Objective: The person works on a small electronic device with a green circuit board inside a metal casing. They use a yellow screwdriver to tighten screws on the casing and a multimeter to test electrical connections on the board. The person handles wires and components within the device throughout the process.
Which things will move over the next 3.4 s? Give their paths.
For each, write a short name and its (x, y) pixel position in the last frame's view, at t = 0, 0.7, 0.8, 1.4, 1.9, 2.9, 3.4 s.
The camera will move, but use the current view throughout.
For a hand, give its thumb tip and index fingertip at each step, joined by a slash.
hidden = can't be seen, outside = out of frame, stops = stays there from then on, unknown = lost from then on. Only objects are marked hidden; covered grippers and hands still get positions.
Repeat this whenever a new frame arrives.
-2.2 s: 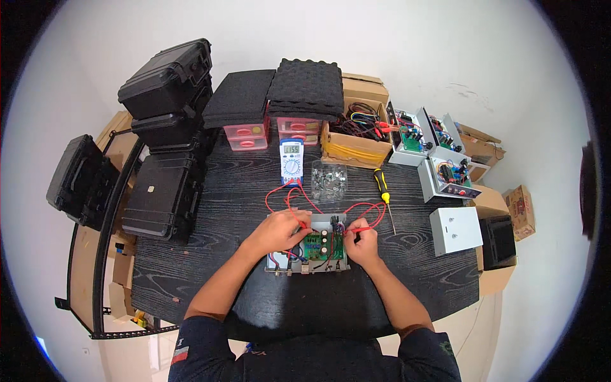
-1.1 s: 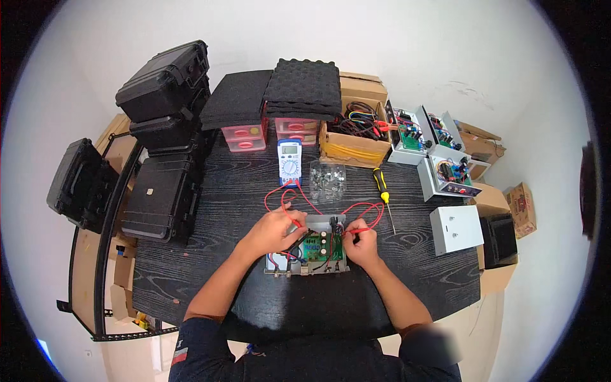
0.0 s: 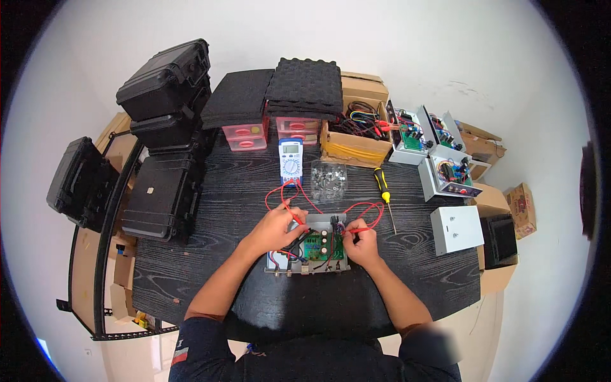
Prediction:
red multimeter probe: (358, 230) (358, 229) (359, 228) (365, 231) (336, 249) (325, 251) (324, 251)
left hand: (305, 229)/(302, 224) (306, 229)/(302, 222) (306, 228)/(303, 223) (302, 227)/(300, 222) (299, 227)/(295, 222) (298, 237)/(294, 233) (296, 237)/(292, 233)
right hand: (346, 232)/(348, 230) (346, 231)/(348, 230) (346, 232)/(349, 230) (349, 230)/(351, 227) (327, 249)/(326, 244) (321, 254)/(318, 247) (320, 254)/(316, 246)

